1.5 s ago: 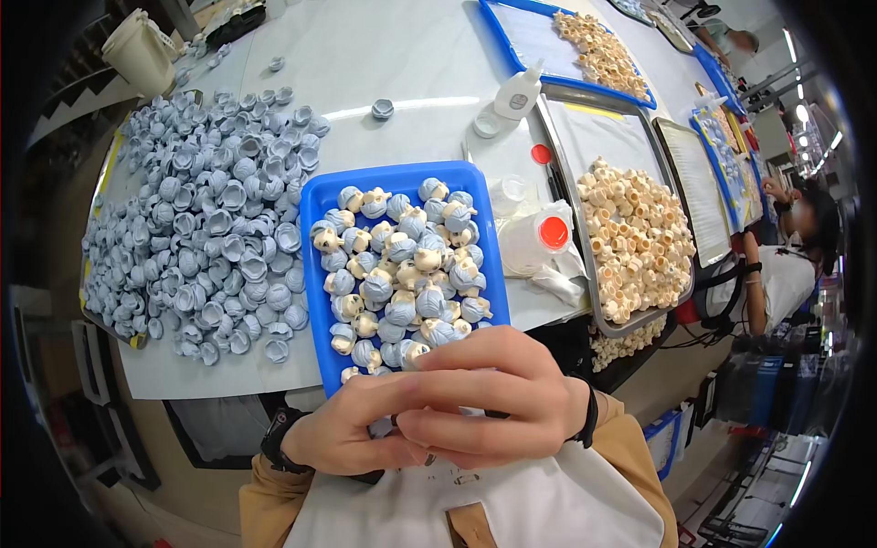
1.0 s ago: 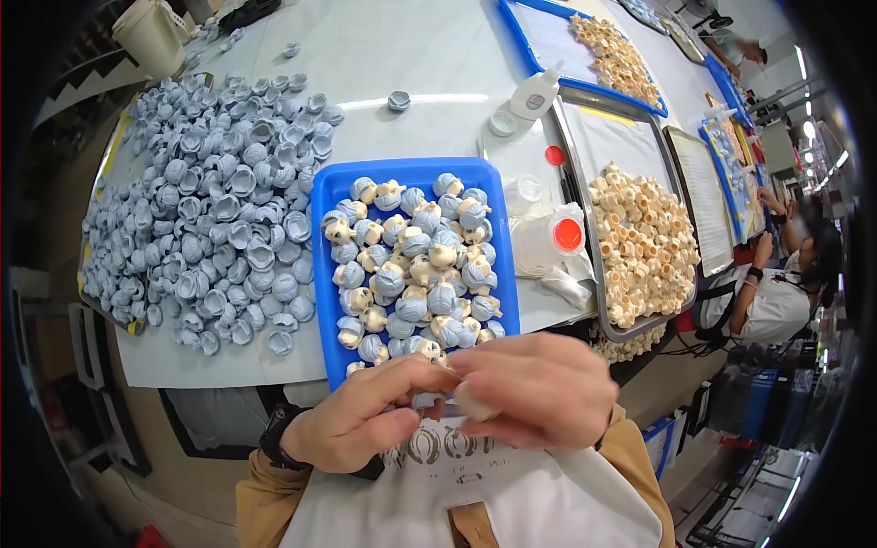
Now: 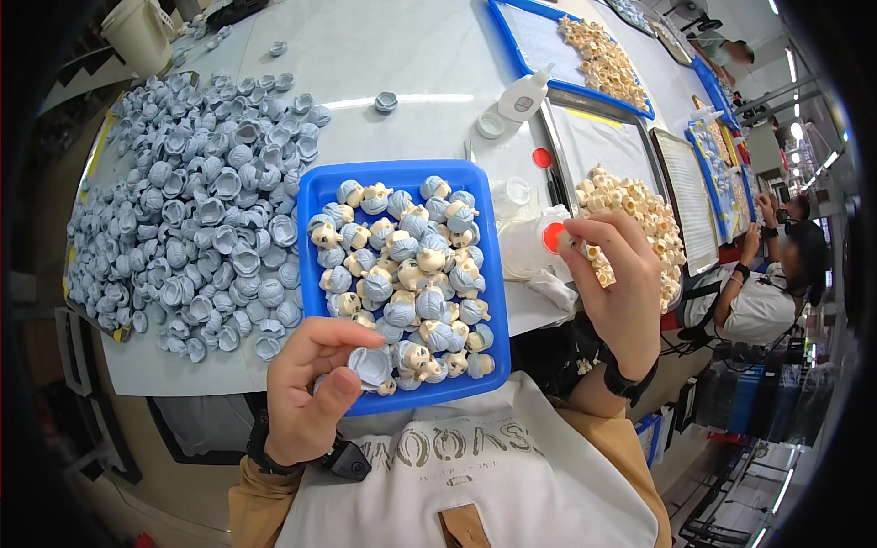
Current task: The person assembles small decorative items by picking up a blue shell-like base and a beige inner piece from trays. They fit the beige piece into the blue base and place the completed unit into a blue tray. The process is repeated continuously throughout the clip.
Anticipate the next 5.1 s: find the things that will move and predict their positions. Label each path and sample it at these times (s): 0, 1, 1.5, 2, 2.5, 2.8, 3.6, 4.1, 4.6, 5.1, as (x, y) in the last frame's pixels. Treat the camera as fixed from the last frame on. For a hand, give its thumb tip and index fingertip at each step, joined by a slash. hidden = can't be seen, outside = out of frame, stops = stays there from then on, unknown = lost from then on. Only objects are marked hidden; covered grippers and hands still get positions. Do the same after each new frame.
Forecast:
beige doll head piece: (567, 240) (432, 386) (416, 390) (425, 374) hidden hidden hidden hidden hidden hidden
light blue shell base: (370, 366) (411, 385) (404, 386) (414, 371) hidden hidden hidden hidden hidden hidden
light blue shell base: hidden (347, 401) (351, 399) (362, 392) (323, 351) (347, 335) (385, 373) (395, 376) (406, 379) (399, 370)
left hand: (348, 377)/(366, 335) (421, 414)/(420, 352) (417, 409)/(389, 315) (423, 388)/(403, 312) (300, 347)/(321, 304) (336, 360)/(347, 298) (389, 386)/(411, 321) (399, 401)/(420, 343) (394, 405)/(408, 360) (386, 395)/(398, 344)
right hand: (571, 248)/(578, 231) (448, 407)/(435, 371) (423, 413)/(410, 359) (426, 387)/(428, 350) (412, 297)/(410, 211) (406, 298)/(403, 198) (636, 278)/(643, 264) (437, 404)/(428, 364) (557, 244)/(572, 229) (559, 255)/(581, 239)

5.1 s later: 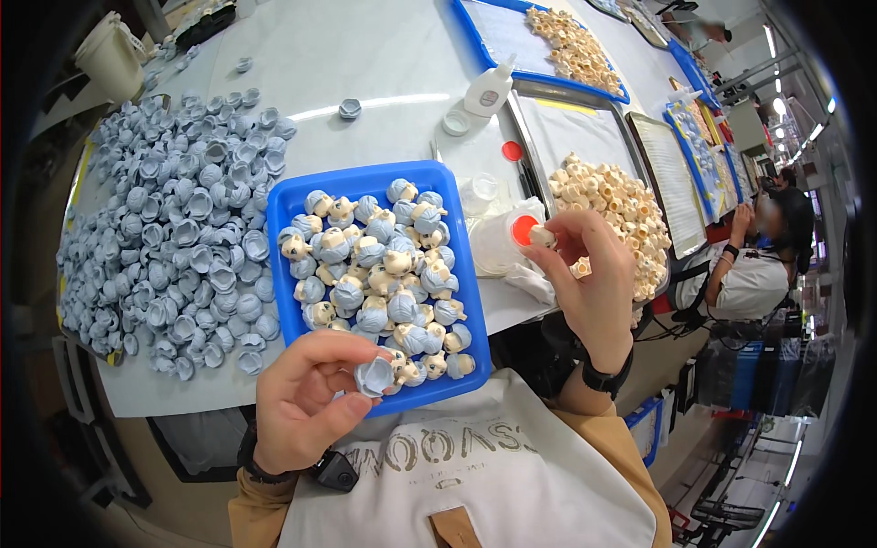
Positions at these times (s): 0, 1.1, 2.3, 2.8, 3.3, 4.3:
light blue shell base: (373, 375) (387, 394) hidden hidden hidden hidden
beige doll head piece: (541, 237) (398, 398) hidden hidden hidden hidden
left hand: (363, 401)/(370, 350) (374, 405)/(354, 329) (211, 355)/(166, 353) (199, 354)/(181, 361) (179, 344)/(167, 349) (147, 404)/(174, 400)
right hand: (532, 248)/(553, 231) (402, 415)/(398, 366) (436, 332)/(432, 268) (431, 347)/(430, 282) (645, 259)/(655, 243) (666, 253)/(676, 238)

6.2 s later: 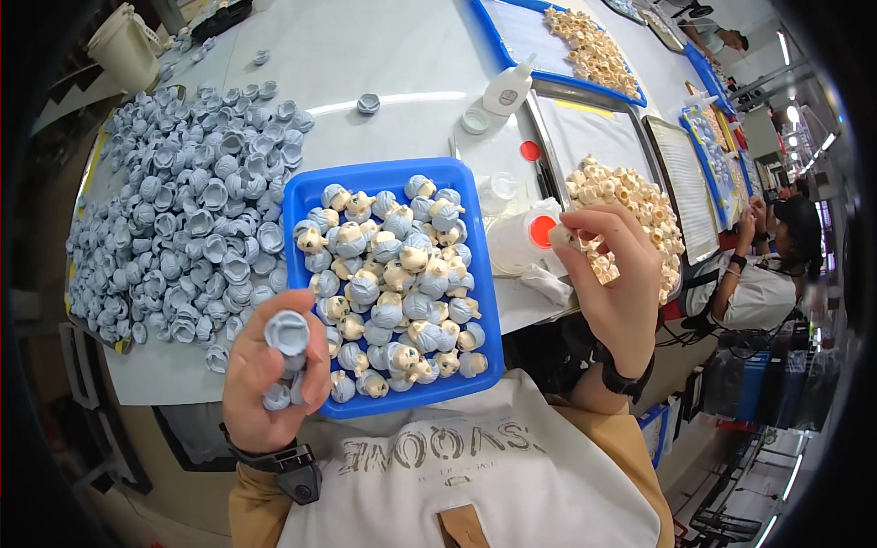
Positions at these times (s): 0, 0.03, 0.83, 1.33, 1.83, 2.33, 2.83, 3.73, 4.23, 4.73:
light blue shell base: (286, 332) (290, 337) (340, 367) (364, 367) (400, 365) (419, 378) hidden hidden hidden hidden
beige doll head piece: (560, 237) (557, 236) (549, 233) (560, 238) (421, 369) (428, 368) hidden hidden hidden hidden
light blue shell base: hidden hidden hidden hidden hidden hidden (301, 333) (350, 372) (392, 412) (393, 423)
left hand: (249, 344)/(301, 289) (260, 358)/(307, 296) (314, 386)/(350, 340) (344, 380)/(364, 334) (403, 389)/(392, 335) (404, 375)/(402, 349) (280, 331)/(306, 294) (326, 381)/(372, 342) (393, 431)/(400, 351) (392, 440)/(404, 379)
right hand: (568, 245)/(573, 220) (564, 243)/(569, 220) (559, 241)/(565, 223) (565, 250)/(578, 229) (438, 384)/(433, 355) (425, 399)/(418, 343) (453, 323)/(434, 274) (632, 250)/(634, 238) (583, 344)/(584, 325) (438, 423)/(417, 386)

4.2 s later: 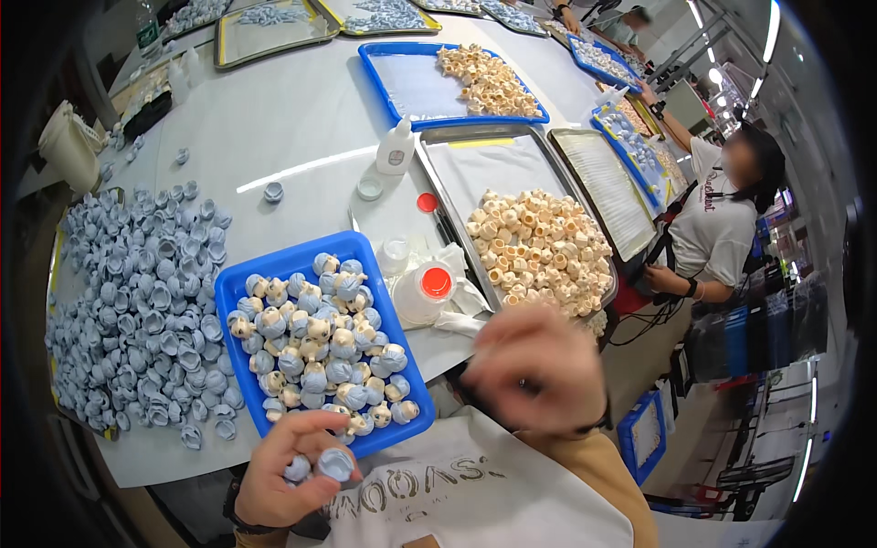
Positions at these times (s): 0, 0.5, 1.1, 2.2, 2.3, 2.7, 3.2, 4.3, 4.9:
light blue shell base: (334, 463) (341, 473) (304, 442) (306, 431) (306, 431) (332, 421) (308, 439) hidden hidden
beige doll head piece: hidden hidden (457, 280) (448, 283) (446, 283) (371, 424) (323, 438) hidden hidden
light blue shell base: hidden hidden hidden hidden hidden hidden hidden (241, 444) (281, 460)
left hand: (337, 479)/(332, 410) (339, 487)/(346, 435) (312, 467)/(298, 414) (304, 449)/(290, 401) (306, 448)/(290, 403) (336, 447)/(312, 401) (332, 447)/(284, 388) (213, 406)/(237, 408) (268, 470)/(304, 421)
right hand: (492, 376)/(478, 362) (372, 468)/(338, 438) (461, 286)/(462, 265) (452, 296)/(461, 277) (450, 294)/(459, 274) (386, 437)/(369, 404) (357, 473)/(321, 421) (505, 289)/(505, 257) (513, 282)/(516, 258)

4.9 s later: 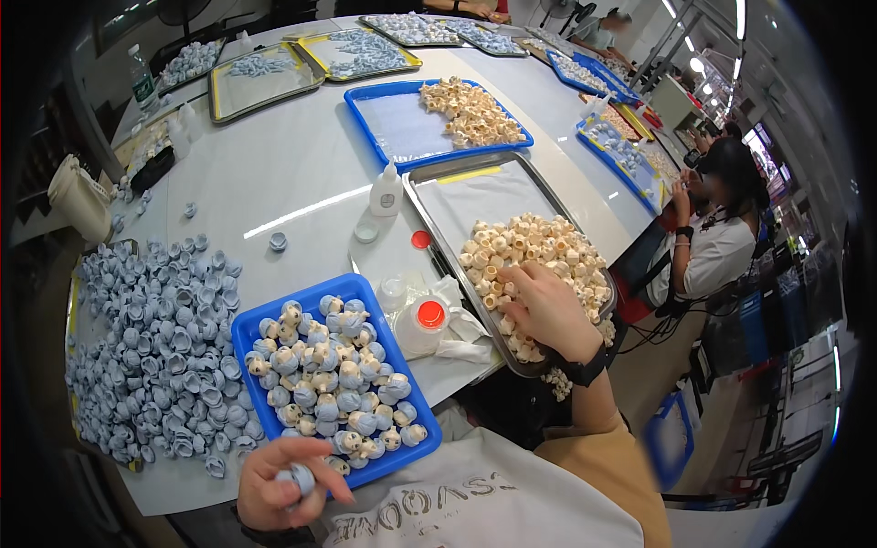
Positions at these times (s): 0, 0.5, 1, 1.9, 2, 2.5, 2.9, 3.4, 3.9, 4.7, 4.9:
light blue shell base: (299, 479) (311, 487) (336, 480) (312, 462) (316, 465) (329, 464) (323, 454) (337, 449) (296, 467) hidden hidden
beige doll head piece: hidden (514, 288) (499, 294) (457, 308) (453, 311) (433, 313) (443, 312) (351, 450) (312, 469) hidden hidden
light blue shell base: hidden (287, 490) (286, 484) (284, 473) (287, 474) (295, 475) (292, 466) (299, 458) (275, 471) (255, 460) (279, 456)
left hand: (287, 489)/(319, 444) (298, 501)/(330, 464) (341, 498)/(351, 467) (300, 473)/(310, 431) (306, 477)/(314, 435) (324, 479)/(328, 441) (308, 464)/(324, 431) (345, 470)/(320, 434) (312, 479)/(274, 429) (230, 452)/(265, 435) (260, 449)/(282, 404)
right hand: (510, 305)/(511, 282) (510, 304)/(512, 285) (431, 484)/(407, 476) (459, 313)/(464, 298) (455, 314)/(460, 299) (440, 318)/(444, 305) (449, 321)/(457, 304) (366, 466)/(356, 435) (345, 507)/(311, 441) (373, 396)/(347, 353) (511, 290)/(514, 267)

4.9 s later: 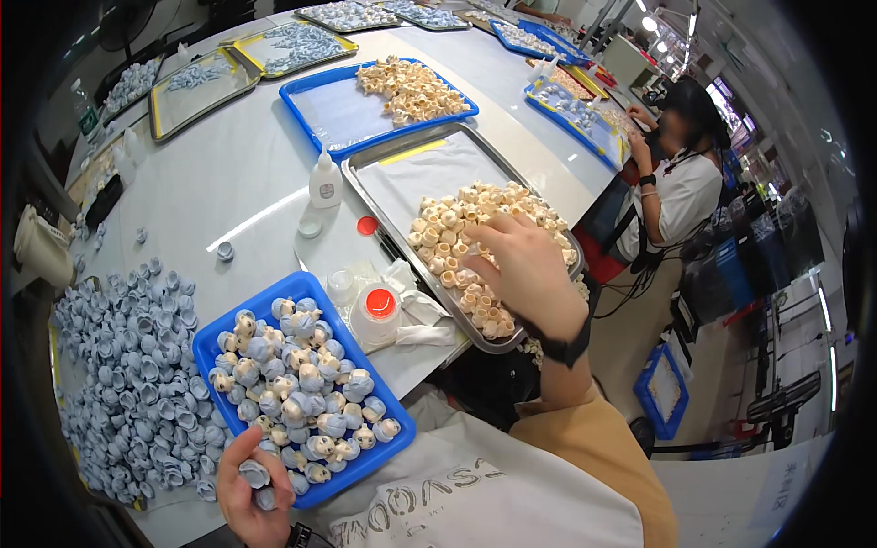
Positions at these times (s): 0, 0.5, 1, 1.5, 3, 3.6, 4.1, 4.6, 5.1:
light blue shell base: (254, 474) (274, 489) (297, 486) (312, 488) (344, 490) (349, 504) hidden hidden hidden
beige doll head piece: hidden hidden (463, 252) (326, 485) (360, 481) (352, 492) hidden hidden hidden
light blue shell base: (266, 497) (273, 499) (280, 500) (294, 501) (298, 504) (256, 498) (226, 492) (250, 473) (263, 472)
left hand: (233, 470)/(246, 421) (274, 504)/(278, 451) (312, 496)/(316, 465) (314, 500)/(326, 466) (367, 506)/(323, 473) (379, 511)/(335, 497) (196, 484)/(211, 479) (242, 489)/(245, 444) (270, 488)/(258, 456)
right hand: (462, 265)/(462, 242) (470, 260)/(467, 247) (465, 278)/(456, 254) (339, 500)/(320, 489) (371, 499)/(355, 471) (366, 518)/(325, 485) (292, 398)/(282, 362) (513, 242)/(514, 226) (521, 231)/(518, 220)

